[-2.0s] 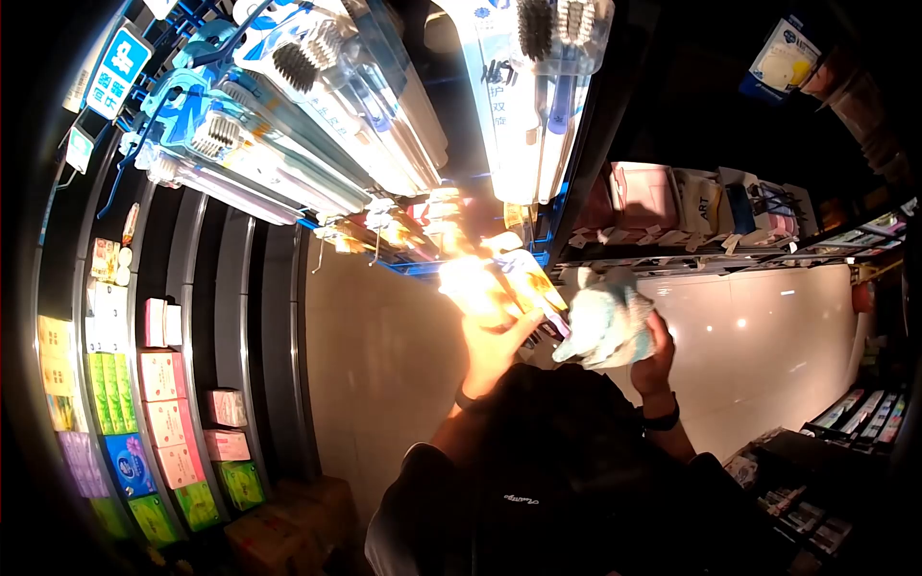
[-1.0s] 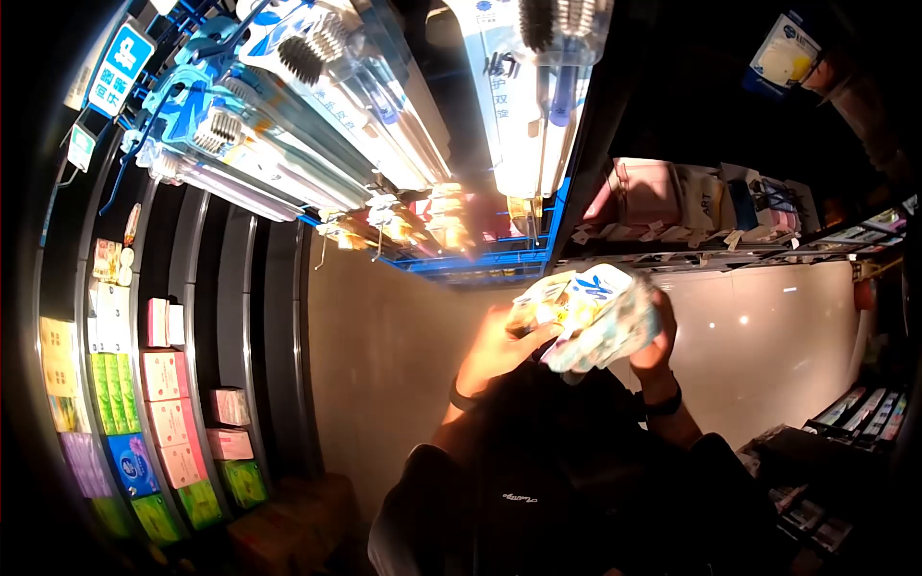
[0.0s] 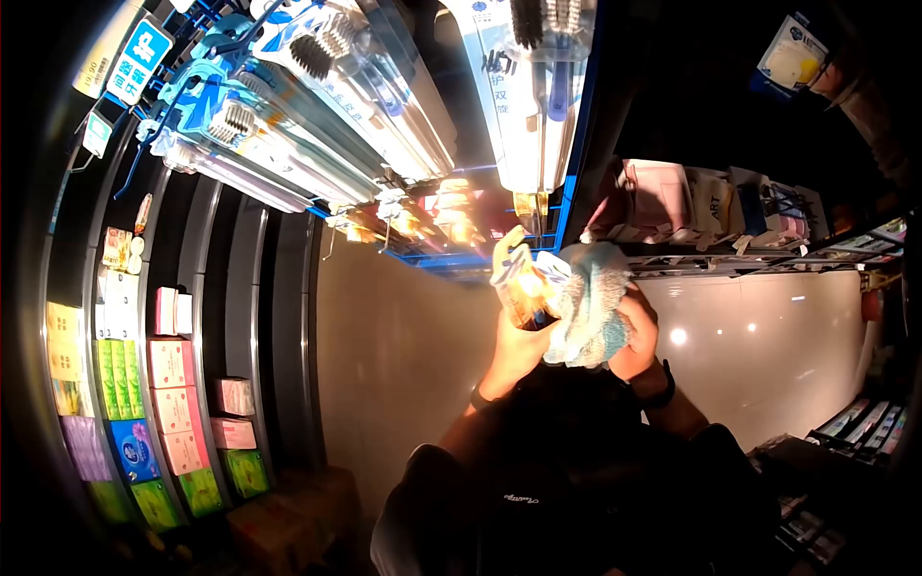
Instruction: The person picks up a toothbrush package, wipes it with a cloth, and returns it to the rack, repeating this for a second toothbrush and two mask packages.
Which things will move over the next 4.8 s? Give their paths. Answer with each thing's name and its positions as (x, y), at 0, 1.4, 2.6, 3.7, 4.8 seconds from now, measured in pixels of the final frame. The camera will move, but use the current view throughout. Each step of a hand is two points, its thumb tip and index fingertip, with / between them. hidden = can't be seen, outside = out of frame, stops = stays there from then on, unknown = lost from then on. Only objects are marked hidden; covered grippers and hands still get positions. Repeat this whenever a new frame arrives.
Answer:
light blue-white cleaning cloth: (591, 305) (596, 335) (561, 338) (578, 325) (609, 338)
bunch of yellow-white toothbrush packs: (527, 285) (557, 280) (509, 280) (514, 271) (530, 242)
left hand: (562, 316)/(552, 285) (573, 329)/(561, 277) (555, 301)/(538, 279) (547, 290)/(527, 273) (552, 272)/(542, 258)
right hand: (593, 320)/(598, 297) (591, 344)/(593, 316) (558, 351)/(566, 329) (578, 333)/(578, 312) (612, 334)/(612, 319)

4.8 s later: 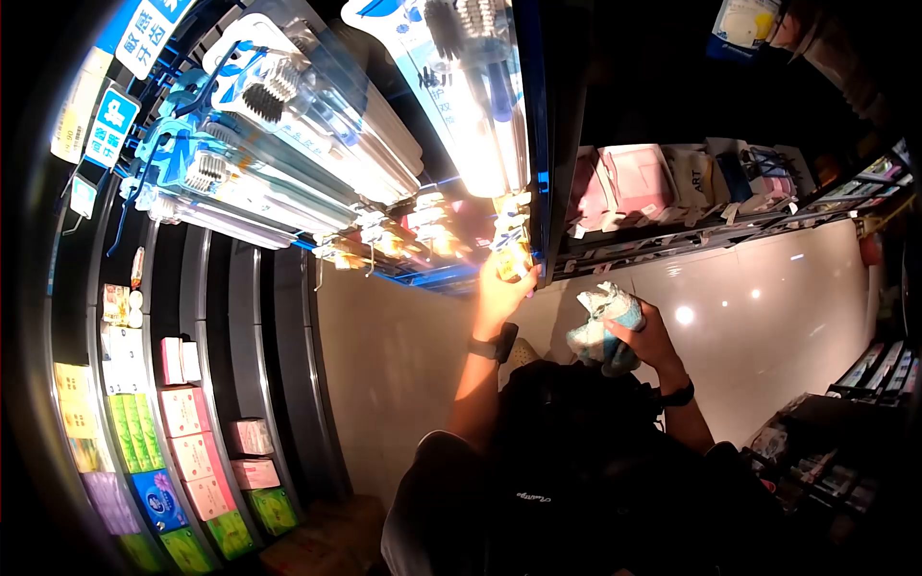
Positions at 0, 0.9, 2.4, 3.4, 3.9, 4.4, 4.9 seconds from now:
light blue-white cleaning cloth: (606, 327) (603, 321) (557, 309) (465, 323) (453, 351) (567, 301) (561, 367)
bunch of yellow-white toothbrush packs: (513, 245) (511, 226) stops
bunch of yellow-white toothbrush packs: (436, 230) (436, 230) (430, 251) (434, 301) (382, 305) (515, 311) (489, 314)
left hand: (540, 271)/(529, 259) (540, 234)/(511, 220) (462, 274)/(455, 265) (460, 341)/(457, 325) (442, 339)/(433, 313) (526, 338)/(524, 325) (513, 342)/(500, 331)
right hand: (608, 323)/(607, 308) (605, 319)/(604, 305) (566, 309)/(558, 282) (472, 343)/(467, 314) (490, 361)/(455, 357) (572, 300)/(578, 268) (587, 362)/(561, 355)

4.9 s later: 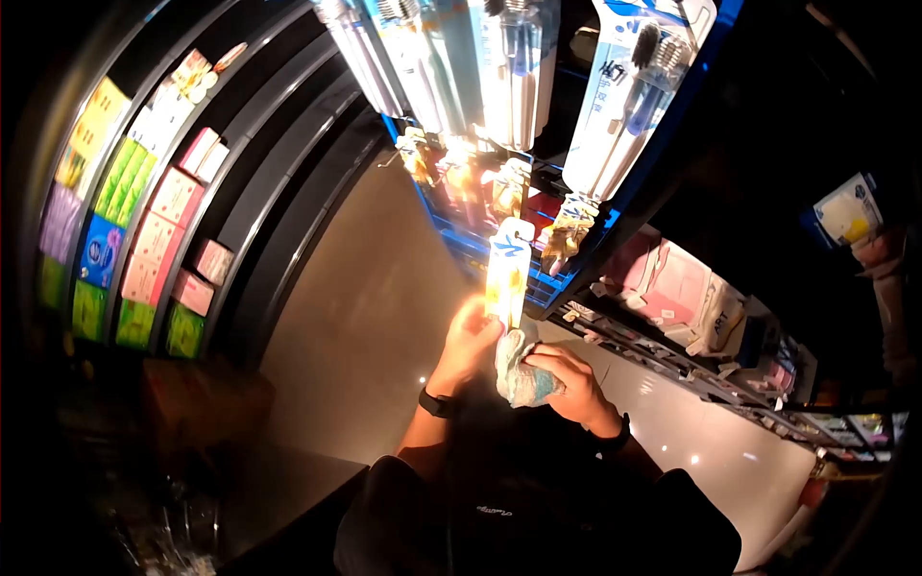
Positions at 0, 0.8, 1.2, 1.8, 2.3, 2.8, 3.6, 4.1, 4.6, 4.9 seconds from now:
light blue-white cleaning cloth: (524, 369) (552, 364) (528, 331) (511, 313) (527, 327) (530, 333) (478, 298) (455, 278) (458, 306) (483, 279)
bunch of yellow-white toothbrush packs: (507, 278) (498, 219) (505, 213) (516, 215) (507, 214) (479, 227) (474, 267) (468, 246) (459, 241) (492, 240)
left hand: (501, 321)/(497, 306) (488, 260)/(487, 248) (503, 241)/(498, 224) (511, 238)/(502, 214) (521, 244)/(511, 216) (490, 252)/(480, 231) (467, 296)/(493, 266) (454, 282)/(487, 266) (457, 269)/(490, 250) (473, 280)/(500, 259)
right hand: (547, 381)/(533, 357) (572, 378)/(563, 352) (537, 348)/(542, 320) (513, 326)/(532, 306) (528, 342)/(548, 318) (535, 349)/(552, 326) (482, 310)/(486, 283) (456, 301)/(453, 274) (458, 337)/(449, 301) (481, 289)/(492, 256)

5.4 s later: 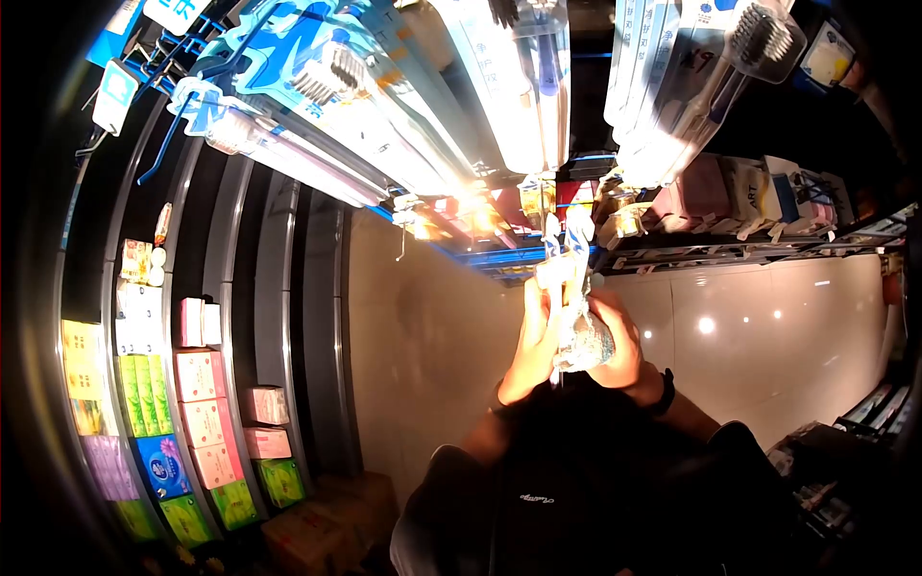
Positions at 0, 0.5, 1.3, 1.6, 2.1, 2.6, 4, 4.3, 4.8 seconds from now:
light blue-white cleaning cloth: (582, 331) (621, 311) (597, 340) (597, 327) (596, 321) (615, 323) (626, 320) (629, 319) (611, 325)
bunch of yellow-white toothbrush packs: (563, 268) (581, 273) (567, 284) (564, 282) (517, 287) (559, 251) (557, 230) (543, 245) (564, 313)
left hand: (569, 310)/(559, 274) (591, 324)/(572, 286) (578, 324)/(566, 280) (574, 328)/(562, 278) (547, 310)/(529, 281) (571, 269)/(557, 244) (576, 257)/(569, 235) (568, 271)/(556, 250) (565, 352)/(571, 320)
right hand: (571, 340)/(588, 299) (609, 317)/(629, 276) (594, 346)/(599, 313) (593, 335)/(599, 304) (599, 329)/(603, 298) (619, 329)/(621, 297) (626, 332)/(634, 303) (627, 333)/(637, 300) (603, 342)/(610, 296)

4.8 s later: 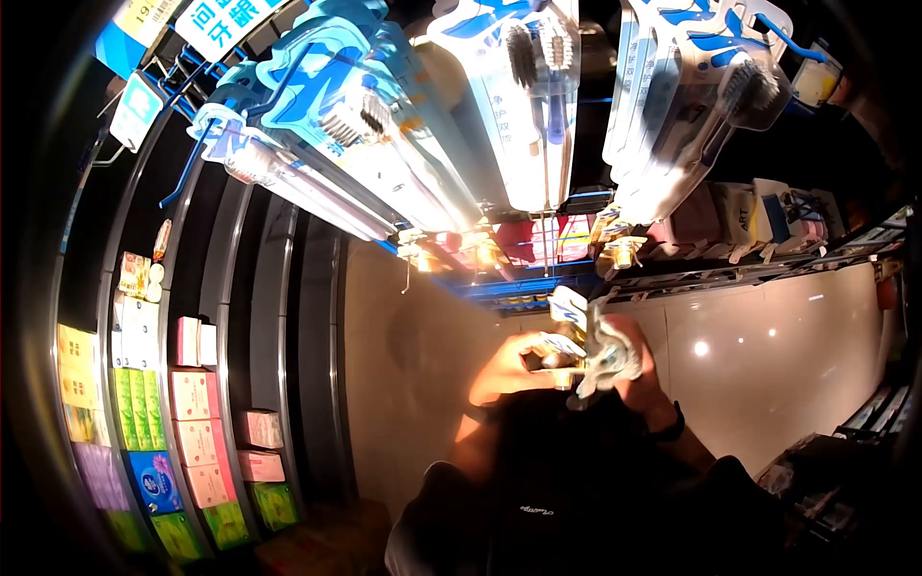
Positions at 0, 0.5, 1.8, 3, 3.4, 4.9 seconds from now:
light blue-white cleaning cloth: (608, 353) (604, 347) (600, 341) (539, 266) (547, 276) (551, 280)
bunch of yellow-white toothbrush packs: (563, 343) (563, 372) (542, 337) (520, 346) (518, 345) hidden
left hand: (565, 380)/(570, 350) (564, 394)/(567, 362) (555, 377)/(553, 346) (523, 382)/(530, 351) (522, 381)/(529, 347) unknown
right hand: (601, 370)/(607, 326) (585, 365)/(607, 318) (597, 349)/(608, 312) (571, 298)/(542, 247) (579, 307)/(548, 258) (555, 298)/(547, 270)

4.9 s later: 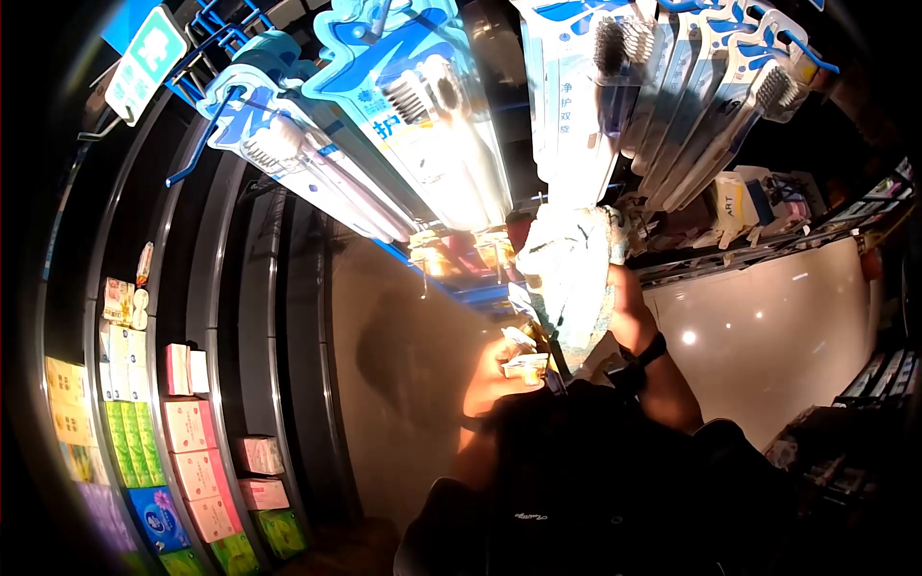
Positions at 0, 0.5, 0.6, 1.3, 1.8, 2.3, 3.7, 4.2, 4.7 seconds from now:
light blue-white cleaning cloth: (572, 274) (580, 292) (580, 295) (572, 275) (608, 330) (574, 356) (584, 354) stops
bunch of yellow-white toothbrush packs: hidden hidden hidden (527, 348) (529, 329) (546, 295) (558, 286) (537, 290) (544, 274)
right hand: (579, 291)/(567, 264) (592, 301)/(599, 272) (593, 302)/(598, 272) (601, 265)/(578, 257) (623, 312)/(594, 304) (584, 355)/(570, 323) (598, 354)/(586, 319) (596, 350)/(583, 314) (604, 351)/(593, 315)

